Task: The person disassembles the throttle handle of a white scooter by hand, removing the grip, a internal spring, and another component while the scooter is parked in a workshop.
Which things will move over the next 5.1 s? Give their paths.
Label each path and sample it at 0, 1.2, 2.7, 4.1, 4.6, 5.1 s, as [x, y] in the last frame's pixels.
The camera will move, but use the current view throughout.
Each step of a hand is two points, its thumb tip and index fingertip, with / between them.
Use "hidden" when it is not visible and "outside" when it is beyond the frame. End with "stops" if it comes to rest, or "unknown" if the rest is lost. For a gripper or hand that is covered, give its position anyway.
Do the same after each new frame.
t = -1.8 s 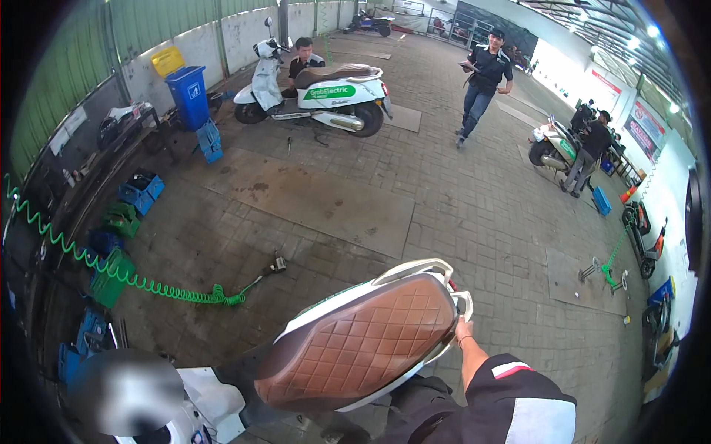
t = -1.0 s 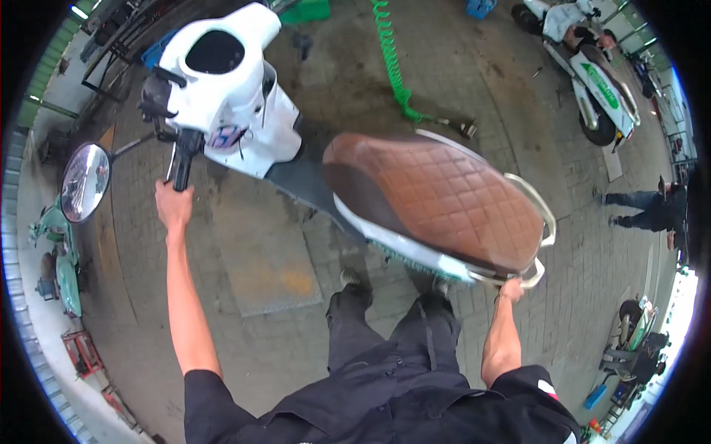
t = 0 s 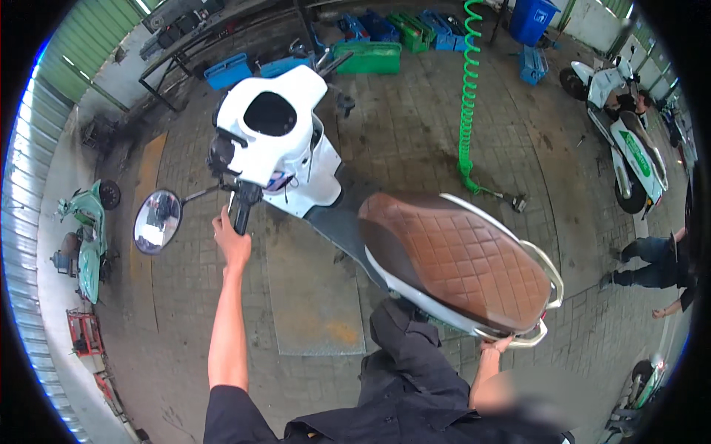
white scooter with brown seat: [358, 216] [387, 203] [344, 201] [315, 169] stops
black throttle grip assembly: [345, 105] [345, 105] [345, 105] [376, 104] [379, 98] [382, 92]
left hand: [241, 230]/[230, 208] [217, 234]/[207, 222] [256, 259]/[243, 252] [352, 172]/[339, 156] [376, 91]/[357, 80] [371, 104]/[352, 86]
right hand: [516, 332]/[506, 326] [490, 352]/[478, 359] [329, 164]/[328, 155] [376, 123]/[373, 110] [368, 104]/[352, 94] [391, 96]/[369, 83]

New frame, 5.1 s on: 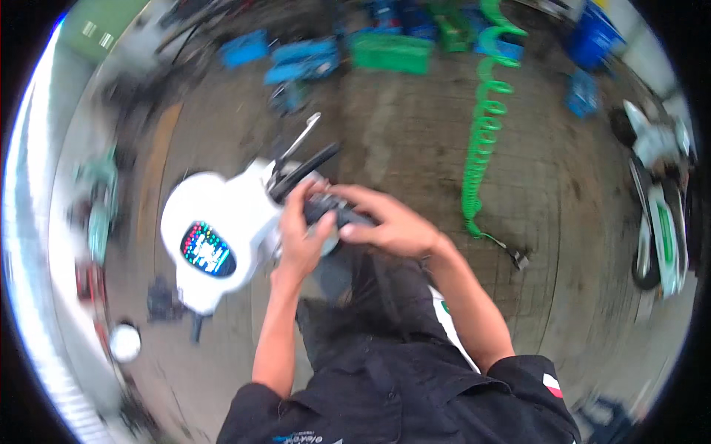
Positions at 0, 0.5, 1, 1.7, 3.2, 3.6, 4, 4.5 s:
black throttle grip assembly: [342, 214] [340, 258] [331, 263] [355, 232] [370, 228] [367, 225] [368, 226] [365, 221]
left hand: [335, 215]/[315, 179] [339, 246]/[316, 212] [330, 250]/[311, 215] [352, 222]/[322, 197] [330, 245]/[319, 232] [354, 204]/[347, 194] [354, 198]/[346, 193] [345, 187]/[353, 190]
right hand: [348, 235]/[331, 190] [349, 230]/[341, 227] [341, 235]/[340, 230] [364, 195]/[356, 201] [373, 192]/[361, 199] [371, 192]/[363, 199] [392, 222]/[381, 199] [377, 225]/[371, 195]

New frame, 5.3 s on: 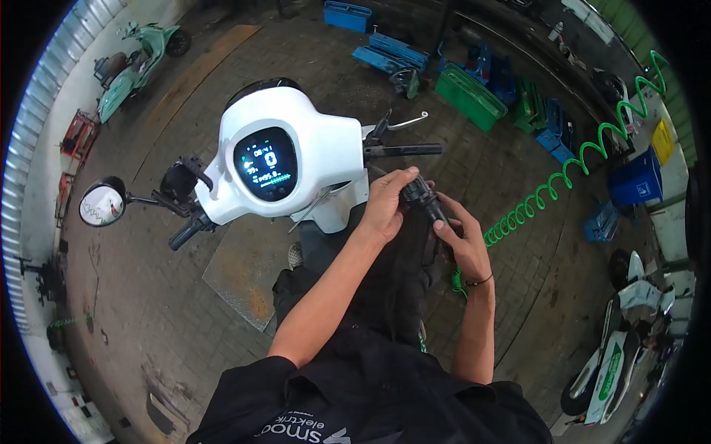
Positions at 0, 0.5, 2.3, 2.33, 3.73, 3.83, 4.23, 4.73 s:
black throttle grip assembly: [431, 205] [408, 229] [424, 222] [423, 220] [431, 193] [427, 194] [420, 215] [423, 208]
left hand: [412, 170]/[417, 178] [380, 192]/[388, 195] [398, 180]/[411, 175] [401, 190]/[414, 179] [403, 181]/[416, 175] [414, 187]/[421, 178] [423, 196]/[419, 180] [426, 194]/[417, 182]
right hand: [436, 225]/[439, 197] [402, 253]/[421, 215] [436, 233]/[424, 212] [437, 231]/[423, 211] [414, 199]/[424, 186] [412, 203]/[424, 187] [423, 228]/[438, 185] [425, 229]/[438, 192]

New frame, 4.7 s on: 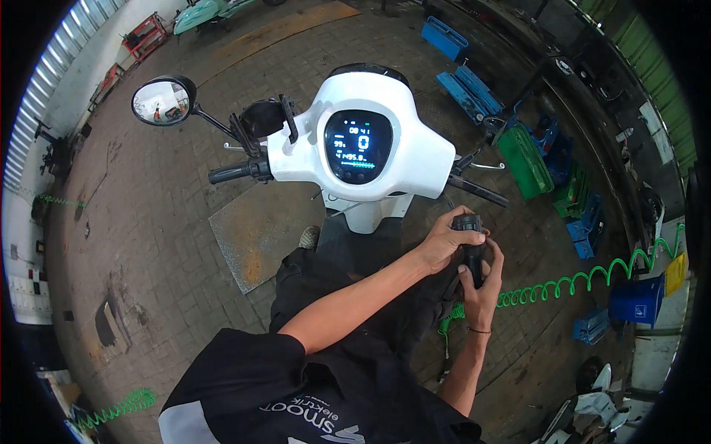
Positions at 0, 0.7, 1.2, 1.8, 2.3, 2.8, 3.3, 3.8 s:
right hand: [465, 267]/[489, 239] [512, 284]/[487, 266] [508, 285]/[483, 270] [498, 290]/[482, 262] [502, 286]/[487, 259] [504, 285]/[489, 260] [504, 286]/[479, 263] [460, 281]/[475, 260]

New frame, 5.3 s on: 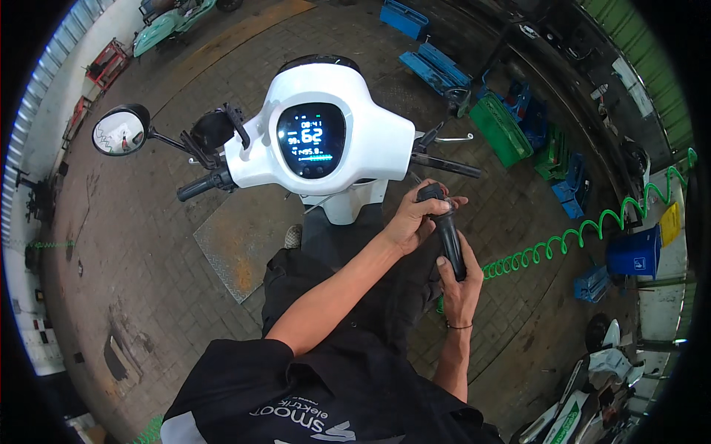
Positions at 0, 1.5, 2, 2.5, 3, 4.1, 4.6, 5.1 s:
right hand: [440, 259]/[455, 235] [401, 265]/[421, 240] stops

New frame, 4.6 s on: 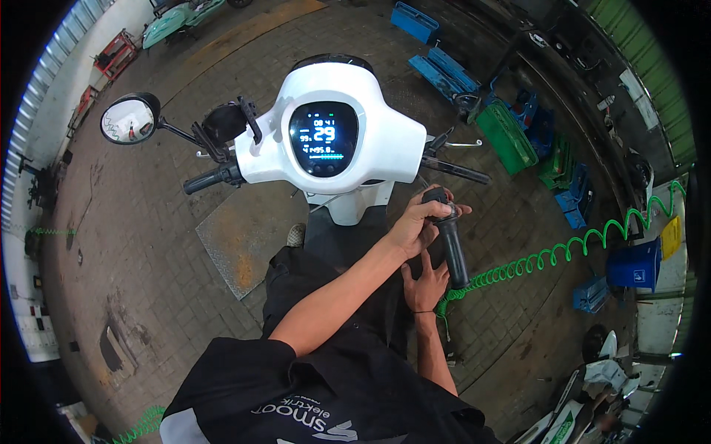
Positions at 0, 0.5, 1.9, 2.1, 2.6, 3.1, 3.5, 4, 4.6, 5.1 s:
right hand: [404, 266]/[424, 246] [408, 265]/[427, 242] [408, 265]/[427, 242] [408, 265]/[427, 242] [408, 265]/[427, 242] [408, 266]/[427, 242] [408, 265]/[427, 242] [404, 267]/[425, 248] [487, 253]/[492, 242] [237, 190]/[225, 177]

